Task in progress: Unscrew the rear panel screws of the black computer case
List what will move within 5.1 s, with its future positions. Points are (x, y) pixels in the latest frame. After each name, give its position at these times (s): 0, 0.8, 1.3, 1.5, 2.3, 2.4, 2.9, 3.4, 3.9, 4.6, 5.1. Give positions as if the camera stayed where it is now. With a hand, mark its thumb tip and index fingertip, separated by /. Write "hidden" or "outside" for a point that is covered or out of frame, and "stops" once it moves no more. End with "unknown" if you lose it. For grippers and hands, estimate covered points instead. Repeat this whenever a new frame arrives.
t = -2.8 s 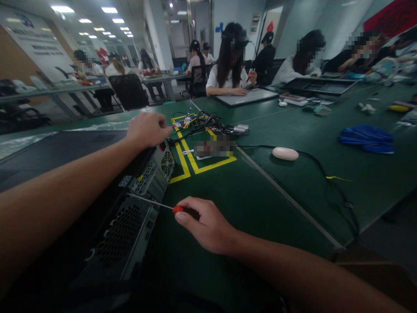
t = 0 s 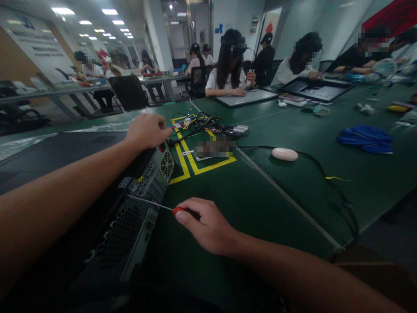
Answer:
right hand: (171, 214)/(176, 221) (169, 224)/(178, 215) (165, 225)/(177, 215) (163, 224)/(178, 215) (169, 220)/(176, 216) (168, 220)/(176, 216) (170, 214)/(174, 219) (166, 228)/(176, 214) (166, 224)/(178, 215) stops

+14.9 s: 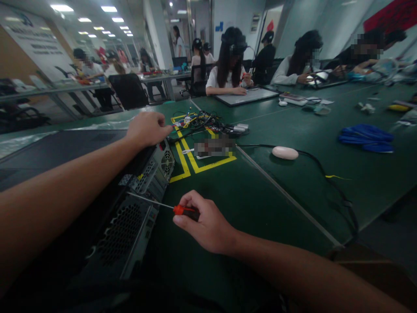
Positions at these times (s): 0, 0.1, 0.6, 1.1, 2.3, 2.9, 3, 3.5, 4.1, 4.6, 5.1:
right hand: (167, 222)/(180, 213) (166, 222)/(179, 213) (168, 218)/(175, 213) (170, 222)/(179, 211) (170, 222)/(178, 211) (169, 218)/(177, 216) (171, 214)/(176, 218) (168, 227)/(179, 212) (169, 226)/(179, 213) stops

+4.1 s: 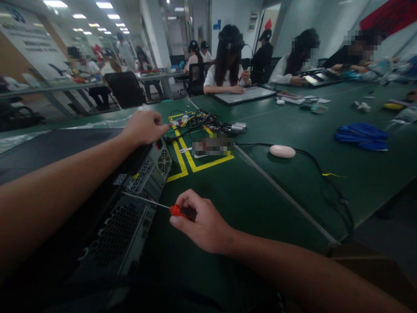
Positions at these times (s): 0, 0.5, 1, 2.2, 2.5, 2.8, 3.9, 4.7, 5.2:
right hand: (165, 225)/(176, 212) (165, 225)/(176, 212) (165, 223)/(176, 211) (166, 219)/(176, 213) (167, 210)/(172, 219) (168, 227)/(179, 209) (168, 219)/(174, 209) (171, 220)/(178, 206) (171, 216)/(179, 207)

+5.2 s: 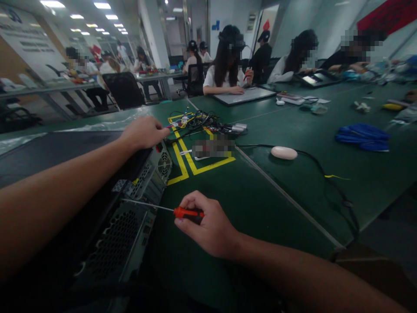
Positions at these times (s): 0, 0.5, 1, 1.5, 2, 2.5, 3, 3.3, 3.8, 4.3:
right hand: (173, 223)/(181, 213) (169, 222)/(175, 216) (166, 229)/(175, 211) (171, 223)/(178, 213) (171, 224)/(176, 215) (170, 219)/(173, 215) (171, 226)/(179, 215) (169, 227)/(179, 215) (170, 220)/(176, 217) (171, 226)/(179, 213)

